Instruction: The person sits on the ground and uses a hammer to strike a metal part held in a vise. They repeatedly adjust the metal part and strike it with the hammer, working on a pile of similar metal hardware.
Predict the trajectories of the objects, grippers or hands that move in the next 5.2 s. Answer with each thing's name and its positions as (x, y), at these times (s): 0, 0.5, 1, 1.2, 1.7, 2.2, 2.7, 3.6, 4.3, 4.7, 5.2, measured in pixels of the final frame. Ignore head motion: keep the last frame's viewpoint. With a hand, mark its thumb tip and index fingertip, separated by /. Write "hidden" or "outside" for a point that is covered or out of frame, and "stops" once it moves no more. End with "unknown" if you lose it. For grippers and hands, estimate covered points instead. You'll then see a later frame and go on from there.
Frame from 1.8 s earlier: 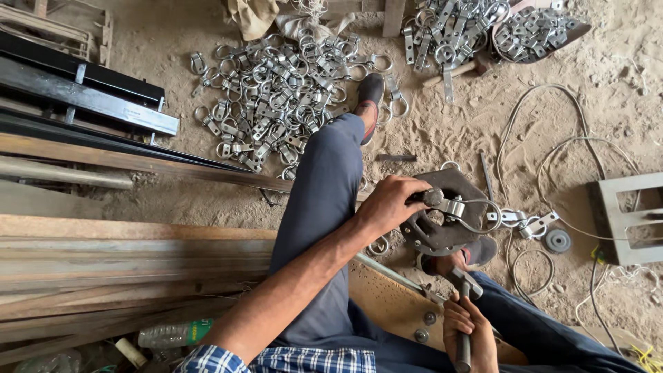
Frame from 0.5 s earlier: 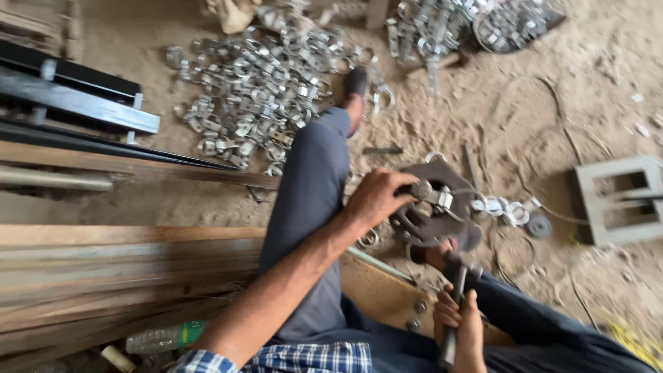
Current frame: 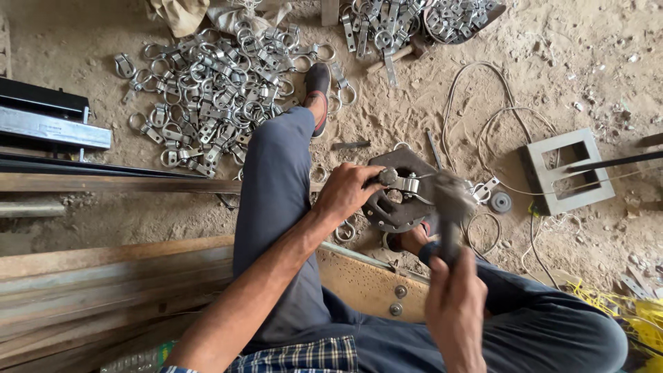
steel hammer: (450, 226) (533, 296) (473, 237) (474, 251) (462, 252) (460, 258) (459, 275) outside (496, 350) (527, 218) (506, 205)
steel punch: (385, 179) (389, 178) (371, 164) (362, 146) (415, 119) (413, 128) (387, 116) (432, 325) (403, 304) (371, 173) (342, 136)
left hand: (384, 186)/(388, 168) (384, 189)/(387, 172) (380, 174)/(376, 167) (377, 151)/(378, 152) (417, 120)/(413, 134) (413, 130)/(411, 140) (391, 123)/(400, 136) (423, 355)/(447, 357) (397, 340)/(408, 329) (386, 205)/(379, 200) (369, 160)/(349, 148)
right hand: (438, 256)/(439, 256) (452, 252)/(455, 252) (477, 250)/(455, 258) (479, 254)/(460, 261) (464, 250)/(450, 259) (461, 255)/(448, 265) (467, 269)/(449, 280) outside outside (501, 226)/(504, 225) (488, 204)/(489, 199)

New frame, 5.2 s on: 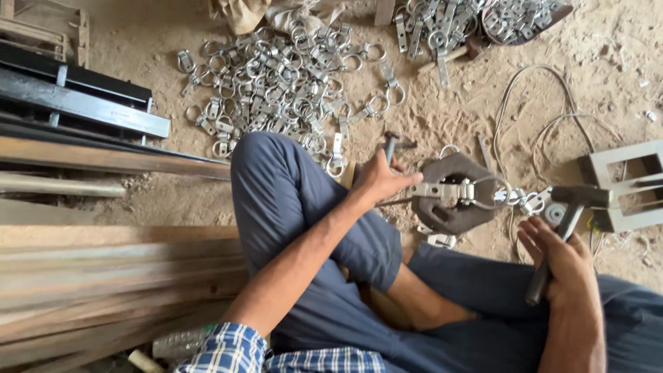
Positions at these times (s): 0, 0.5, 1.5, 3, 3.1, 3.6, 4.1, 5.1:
steel hammer: (564, 230) (536, 218) (547, 221) (539, 204) (539, 203) (472, 224) (465, 237) (557, 280)
steel punch: (390, 151) (399, 146) (413, 164) (419, 166) (421, 170) (431, 172) (414, 177) (425, 148)
metal strap with ring: (461, 192) (456, 192) (461, 186) (466, 189) (462, 189) (450, 190) (440, 198) (456, 198)
left hand: (416, 175)/(395, 163) (414, 172)/(403, 158) (433, 175)/(432, 163) (438, 178)/(437, 167) (437, 180)/(437, 169) (434, 185)/(438, 171) (422, 193)/(426, 178) (440, 164)/(433, 164)
right hand: (542, 227)/(543, 222) (517, 228)/(517, 223) (526, 223)/(528, 221) (513, 204)/(516, 205) (520, 199)/(517, 207) (474, 244)/(470, 258) (457, 277)/(456, 273) (548, 295)/(521, 305)

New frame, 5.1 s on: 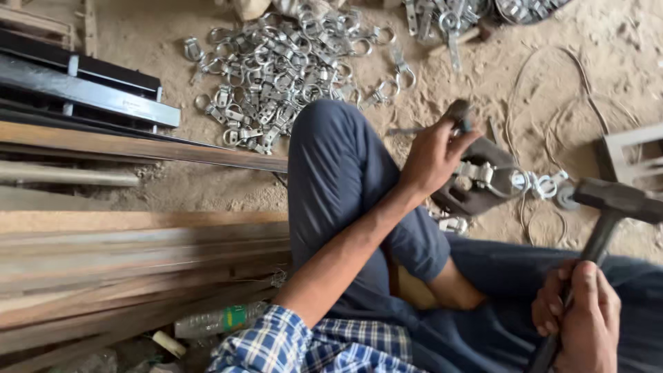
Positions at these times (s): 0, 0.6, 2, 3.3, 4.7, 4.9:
steel hammer: (596, 247) (547, 213) (511, 204) (521, 214) (550, 210) (561, 199)
steel punch: (456, 117) (429, 121) (428, 137) (429, 126) (445, 142) (461, 142)
metal strap with ring: (483, 176) (483, 176) (466, 155) (488, 162) (504, 161) (503, 156)
left hand: (472, 133)/(464, 134) (442, 121)/(438, 124) (436, 134)/(438, 139) (443, 134)/(445, 131) (460, 148)/(458, 142) (466, 149)/(467, 140)
right hand: (587, 261)/(556, 273) (537, 210)/(533, 233) (499, 203)/(503, 215) (505, 214)/(508, 225) (560, 211)/(526, 217) (556, 212)/(531, 214)

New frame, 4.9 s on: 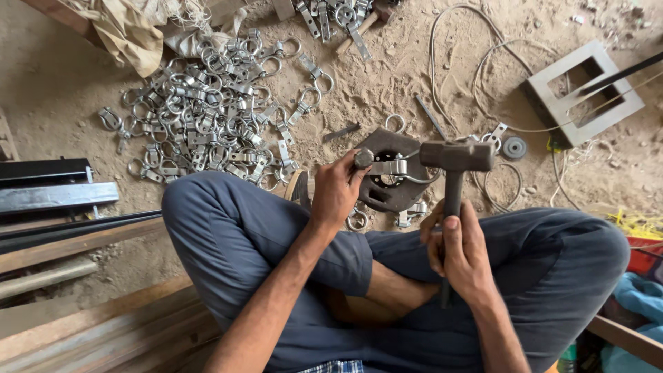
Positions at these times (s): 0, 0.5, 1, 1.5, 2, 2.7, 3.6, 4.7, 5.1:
steel hammer: (453, 199) (583, 290) (451, 237) (452, 238) (577, 272) (461, 222) (431, 220) (467, 211) (459, 212)
steel punch: (362, 161) (369, 164) (346, 152) (346, 155) (367, 163) (348, 158) (366, 169) (339, 173) (345, 173)
metal strap with ring: (397, 168) (388, 178) (392, 176) (392, 176) (392, 176) (392, 176) (392, 176) (392, 173) (395, 169)
left hand: (368, 166)/(367, 157) (371, 173)/(369, 158) (362, 154)/(361, 154) (362, 161)/(361, 155) (369, 168)/(367, 156) (363, 163)/(362, 156) (371, 177)/(366, 163) (353, 175)/(352, 167) (359, 174)/(356, 167)
right hand: (449, 214)/(434, 219) (446, 210)/(448, 209) (461, 235)/(439, 247) (459, 238)/(439, 248) (524, 256)/(499, 259) (470, 224)/(449, 236) (440, 236)/(435, 250) (477, 215)/(454, 225) (469, 215)/(446, 229)

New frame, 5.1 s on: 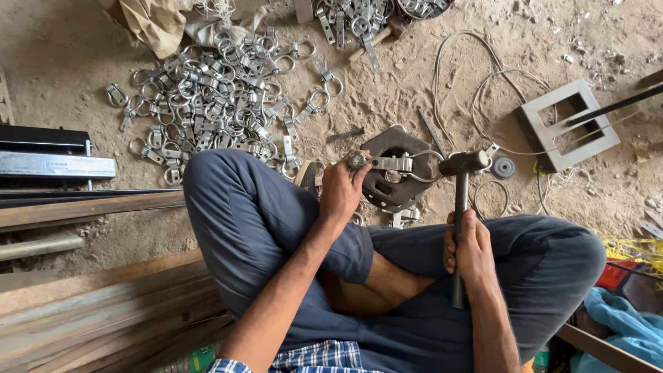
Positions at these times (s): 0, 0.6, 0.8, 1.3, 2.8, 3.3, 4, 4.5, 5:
steel hammer: (461, 207) (455, 208) (453, 208) (448, 209) (419, 183) (518, 214) (470, 175) (471, 169) (486, 191)
steel punch: (356, 162) (333, 150) (347, 151) (367, 144) (374, 148) (381, 148) (316, 132) (306, 134) (392, 85)
metal strap with ring: (403, 164) (404, 164) (403, 164) (396, 164) (396, 164) (396, 164) (396, 164) (392, 147) hidden
left hand: (370, 164)/(367, 158) (350, 149)/(351, 146) (362, 152)/(362, 148) (377, 151)/(374, 143) (378, 156)/(375, 146) (381, 158)/(378, 151) (326, 140)/(332, 146) (335, 139)/(318, 140) (413, 112)/(405, 101)
right hand: (471, 210)/(447, 223) (452, 211)/(443, 228) (451, 211)/(442, 228) (447, 214)/(438, 232) (424, 206)/(420, 220) (432, 190)/(433, 190) (457, 189)/(452, 210) (452, 175)/(449, 196) (469, 195)/(460, 206)

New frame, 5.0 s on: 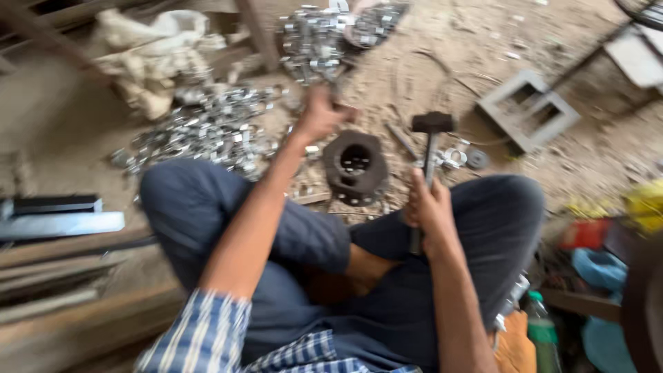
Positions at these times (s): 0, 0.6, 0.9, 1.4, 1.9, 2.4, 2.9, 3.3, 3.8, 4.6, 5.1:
steel hammer: (429, 166) (423, 157) (412, 155) (399, 167) (412, 174) (398, 168) (414, 172) (411, 191) (412, 182) (424, 174) (420, 175)
steel punch: (331, 95) (381, 128) (323, 114) (328, 128) (336, 128) (340, 125) (314, 121) (324, 138) (320, 139) (328, 133) (331, 134)
metal strap with ring: hidden (378, 141) (342, 151) (347, 165) (354, 168) (357, 165) (339, 163) stops
left hand: (355, 113)/(348, 107) (386, 150)/(382, 129) (342, 124)/(345, 120) (341, 140)/(336, 135) (350, 139)/(345, 138) (355, 133)/(342, 143) (315, 122)/(324, 139) (323, 141)/(329, 139) (321, 138)/(326, 152) (329, 132)/(334, 150) (332, 153)/(331, 152)
right hand: (416, 173)/(411, 185) (407, 159)/(405, 173) (390, 174)/(399, 170) (385, 191)/(384, 174) (405, 198)/(402, 185) (395, 198)/(392, 186) (405, 191)/(404, 181) (401, 185)/(397, 185) (397, 187)/(404, 181) (416, 180)/(417, 175) (412, 181)/(416, 176)

